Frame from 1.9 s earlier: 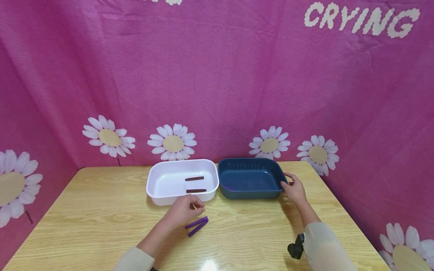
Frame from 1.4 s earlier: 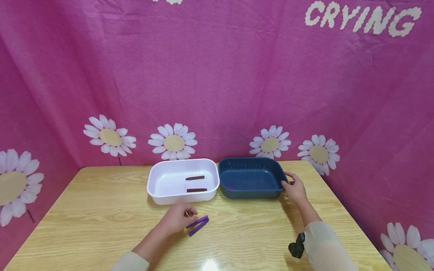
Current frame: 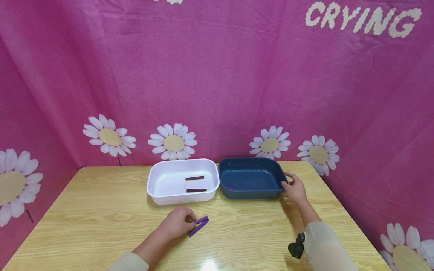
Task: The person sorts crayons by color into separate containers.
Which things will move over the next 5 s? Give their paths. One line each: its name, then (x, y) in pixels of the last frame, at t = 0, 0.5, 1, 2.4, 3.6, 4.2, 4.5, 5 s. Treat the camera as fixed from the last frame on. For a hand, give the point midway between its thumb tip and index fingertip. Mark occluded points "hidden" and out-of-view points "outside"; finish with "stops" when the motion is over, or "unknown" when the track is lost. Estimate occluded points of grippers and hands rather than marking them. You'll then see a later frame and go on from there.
purple crayon: (198, 221) (198, 220) (197, 217) (206, 207) (213, 200) (217, 198) (219, 196) (220, 194)
left hand: (200, 221) (199, 219) (198, 217) (206, 207) (214, 200) (218, 198) (219, 196) (220, 194)

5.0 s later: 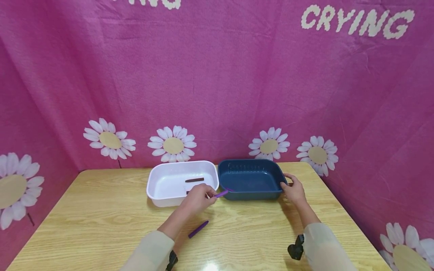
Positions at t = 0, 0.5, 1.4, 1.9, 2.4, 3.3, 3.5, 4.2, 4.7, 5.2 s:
purple crayon: (220, 195) (221, 193) (224, 188) (229, 183) (234, 183) (232, 187) stops
left hand: (220, 195) (221, 194) (225, 188) (229, 183) (233, 183) (233, 184) (232, 184) (230, 188) (228, 191) (224, 195)

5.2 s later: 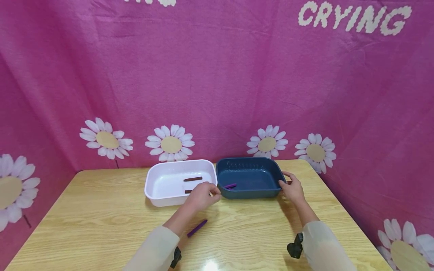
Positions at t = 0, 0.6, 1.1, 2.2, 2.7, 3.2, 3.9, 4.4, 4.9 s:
purple crayon: (197, 227) (197, 227) (197, 227) (197, 227) (197, 227) (198, 227) (199, 226) (200, 220) (204, 210)
left hand: (223, 194) (220, 197) (215, 200) (205, 216) (204, 221) (203, 223) (202, 225) (204, 219) (207, 210)

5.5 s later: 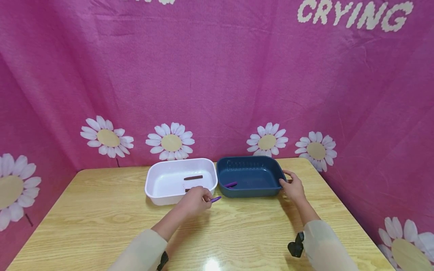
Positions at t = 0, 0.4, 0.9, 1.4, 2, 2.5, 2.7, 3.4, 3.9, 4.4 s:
purple crayon: (212, 201) (215, 198) (217, 194) (219, 192) (218, 183) (221, 180) (222, 179) (226, 179) (228, 178) (228, 182)
left hand: (214, 200) (219, 196) (220, 193) (222, 190) (221, 183) (223, 180) (224, 179) (228, 178) (231, 175) (230, 174)

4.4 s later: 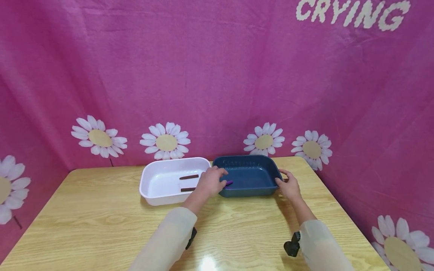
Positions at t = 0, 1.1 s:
left hand: (229, 176) (201, 175)

